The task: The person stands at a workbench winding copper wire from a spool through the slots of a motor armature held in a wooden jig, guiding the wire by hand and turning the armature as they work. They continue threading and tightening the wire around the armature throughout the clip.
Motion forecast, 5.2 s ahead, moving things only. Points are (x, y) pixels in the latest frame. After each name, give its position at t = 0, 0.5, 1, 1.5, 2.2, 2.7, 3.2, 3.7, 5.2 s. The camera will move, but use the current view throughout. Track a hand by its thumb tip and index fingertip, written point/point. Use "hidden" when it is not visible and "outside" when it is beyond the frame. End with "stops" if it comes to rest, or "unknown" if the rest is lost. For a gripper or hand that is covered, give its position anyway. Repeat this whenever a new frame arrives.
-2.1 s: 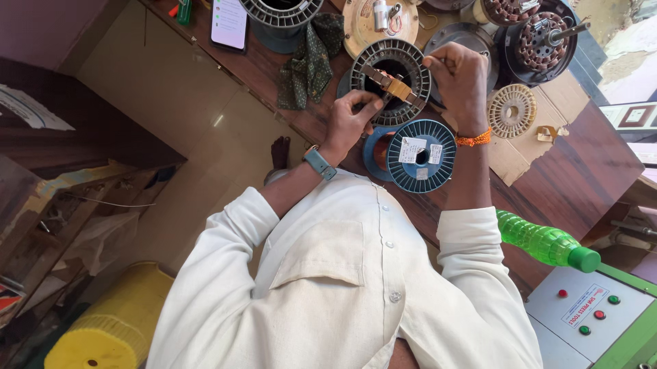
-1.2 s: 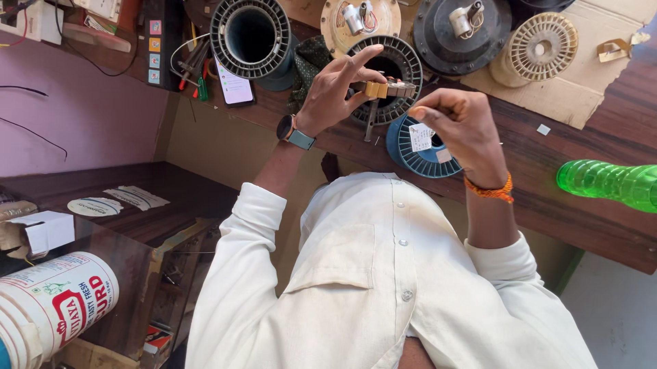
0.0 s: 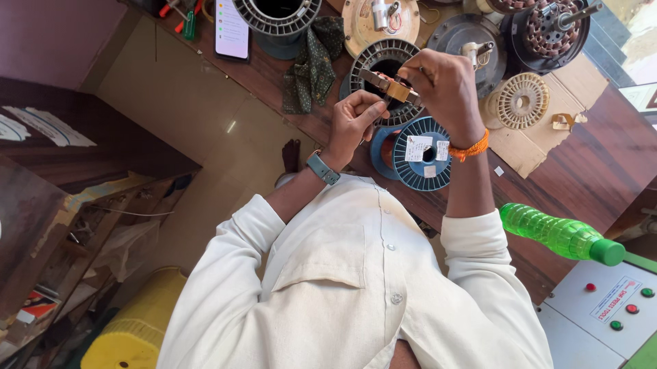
thin copper wire strand: (400, 75) (430, 69) (429, 104) (382, 128) (405, 80) (419, 73) (436, 88) (389, 127) (405, 77)
left hand: (382, 102)/(383, 103) (388, 94)/(375, 86) (389, 98)/(408, 49) (382, 98)/(390, 72) (387, 102)/(393, 98) (395, 94)/(391, 94) (395, 107)/(410, 56) (395, 101)/(419, 63) (392, 95)/(393, 94)
right hand: (401, 66)/(406, 68) (428, 56)/(434, 55) (434, 100)/(434, 104) (385, 131)/(384, 130) (411, 71)/(414, 74) (420, 58)/(426, 59) (440, 82)/(440, 82) (390, 129)/(392, 127) (406, 71)/(406, 71)

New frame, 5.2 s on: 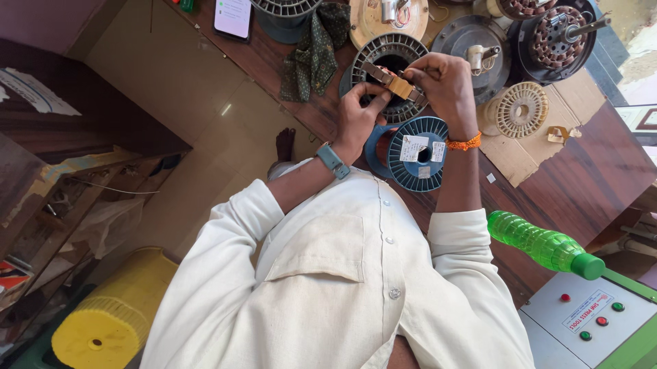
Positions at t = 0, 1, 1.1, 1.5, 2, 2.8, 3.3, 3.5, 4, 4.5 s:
motor armature with copper windings: (396, 86) (397, 91) (396, 91) (402, 92) (391, 83) (391, 83) (391, 83) (388, 76) (394, 71) (396, 82)
thin copper wire strand: (404, 74) (405, 97) (404, 98) (380, 119) (433, 132) (423, 177) (418, 63) (434, 28) (445, 53) (484, 83)
left hand: (390, 90)/(391, 89) (391, 100)/(411, 71) (388, 101)/(402, 84) (382, 100)/(395, 85) (386, 123)/(385, 117) (370, 122)/(377, 119) (369, 101)/(370, 99) (378, 91)/(380, 90) (391, 76)/(382, 78) (393, 94)/(417, 41)
right hand: (406, 68)/(406, 67) (409, 97)/(411, 93) (404, 98)/(405, 95) (381, 124)/(379, 119) (437, 128)/(446, 133) (430, 182)/(432, 176) (425, 51)/(424, 54) (436, 10)/(436, 14) (459, 30)/(458, 31) (496, 77)/(489, 80)

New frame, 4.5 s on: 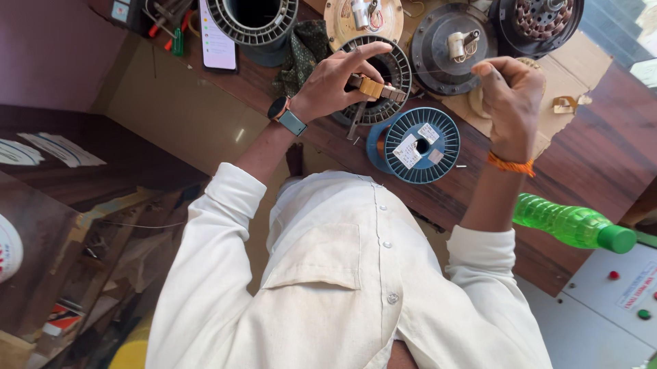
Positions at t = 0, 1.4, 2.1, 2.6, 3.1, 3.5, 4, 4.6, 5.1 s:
motor armature with copper windings: (374, 88) (377, 88) (370, 84) (370, 84) (370, 84) (370, 85) (369, 84) (360, 75) (370, 57)
thin copper wire strand: (468, 71) (360, 146) (389, 152) (390, 153) (379, 141) (376, 105) (366, 108) (359, 119) (355, 123)
left hand: (379, 98)/(390, 43) (374, 97)/(380, 72) (378, 135)/(386, 130) (375, 125)/(385, 120) (373, 138)/(376, 132) (375, 165)/(379, 156) (351, 98)/(350, 65) (337, 75)/(358, 49) (333, 90)/(367, 62)
right hand: (479, 63)/(473, 67) (369, 156)/(360, 150) (402, 155)/(391, 151) (403, 158)/(392, 153) (389, 148)/(378, 144) (389, 101)/(374, 100) (368, 108)/(358, 108) (361, 113)/(357, 117) (357, 118)/(351, 126)

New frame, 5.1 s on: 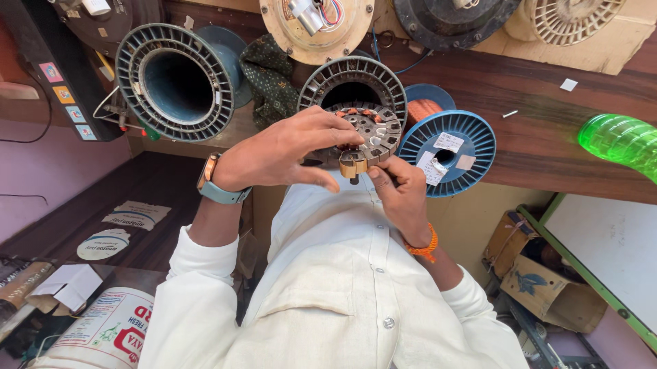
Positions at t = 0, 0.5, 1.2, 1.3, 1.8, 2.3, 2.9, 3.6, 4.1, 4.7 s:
motor armature with copper windings: (359, 136) (357, 136) (353, 136) (351, 136) (334, 141) (345, 143) (345, 150) (337, 155) (328, 153) (333, 151)
thin copper wire strand: (371, 171) (362, 179) (364, 187) (369, 186) (368, 191) (346, 205) (381, 189) (370, 175) (336, 163) (338, 176)
left hand: (335, 190)/(359, 137) (337, 181)/(357, 136) (338, 184)/(366, 140) (337, 184)/(366, 140) (333, 191)/(348, 138) (340, 177)/(358, 138) (353, 180)/(354, 162) (315, 158)/(338, 145) (307, 154)/(322, 146) (320, 152)/(329, 145)
right hand: (371, 168)/(368, 171) (366, 179)/(361, 178) (384, 185)/(366, 188) (395, 185)/(373, 188) (392, 192)/(375, 193) (363, 206)/(354, 208) (411, 191)/(387, 191) (387, 187)/(380, 178) (341, 167)/(328, 157) (352, 178)/(345, 173)

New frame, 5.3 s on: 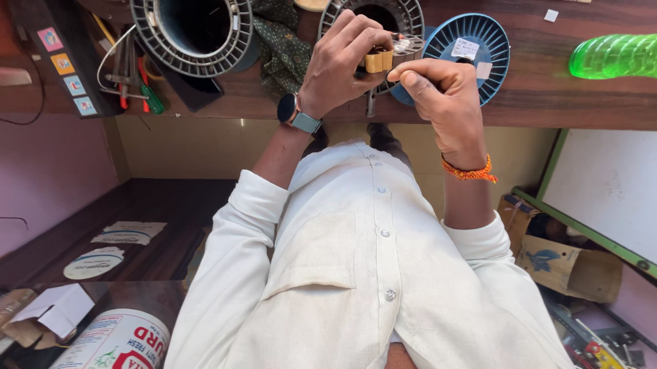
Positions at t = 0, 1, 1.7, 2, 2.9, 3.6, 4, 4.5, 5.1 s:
motor armature with copper windings: (383, 54) (380, 57) (379, 55) (374, 56) (385, 51) (399, 37) (405, 54) (393, 54) (388, 50)
thin copper wire strand: (390, 76) (397, 22) (411, 53) (398, 102) (404, 88) outside (492, 16) (389, 125) (397, 69)
left hand: (387, 65)/(387, 43) (372, 73)/(381, 46) (369, 75)/(371, 43) (360, 76)/(380, 43) (379, 96)/(373, 88) (396, 47)/(392, 53) (397, 69)/(388, 40) (385, 60)/(386, 29) (388, 85)/(388, 79)
right hand: (408, 75)/(397, 79) (406, 12)/(405, 10) (424, 46)/(419, 47) (408, 100)/(402, 98) (422, 93)/(416, 91) outside (509, 4)/(500, 10) (400, 133)/(396, 130) (409, 65)/(406, 69)

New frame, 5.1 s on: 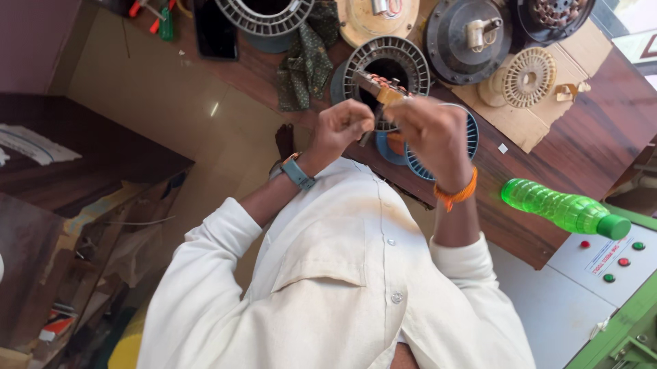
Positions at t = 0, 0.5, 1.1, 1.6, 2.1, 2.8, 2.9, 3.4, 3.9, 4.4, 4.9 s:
motor armature with copper windings: (385, 91) (393, 91) (406, 103) (402, 102) (391, 95) (398, 89) (396, 91) (402, 101) (393, 99) (394, 95) (393, 91)
thin copper wire strand: (384, 113) (413, 72) (434, 104) (378, 132) (392, 103) (428, 82) (428, 82) (444, 92) (370, 137) (382, 138) (409, 76)
left hand: (370, 124)/(372, 120) (389, 101)/(389, 101) (386, 108)/(403, 59) (381, 104)/(399, 83) (379, 118)/(375, 116) (390, 95)/(385, 95) (386, 96)/(378, 99) (393, 107)/(406, 71) (385, 100)/(398, 87) (381, 137)/(378, 128) (376, 102)/(377, 99)
right hand: (395, 112)/(392, 113) (421, 61)/(421, 62) (443, 103)/(439, 101) (383, 141)/(379, 136) (405, 102)/(405, 104) (437, 79)/(435, 77) (438, 80)/(437, 79) (455, 89)/(449, 93) (374, 143)/(373, 140) (394, 146)/(390, 141) (413, 71)/(413, 71)

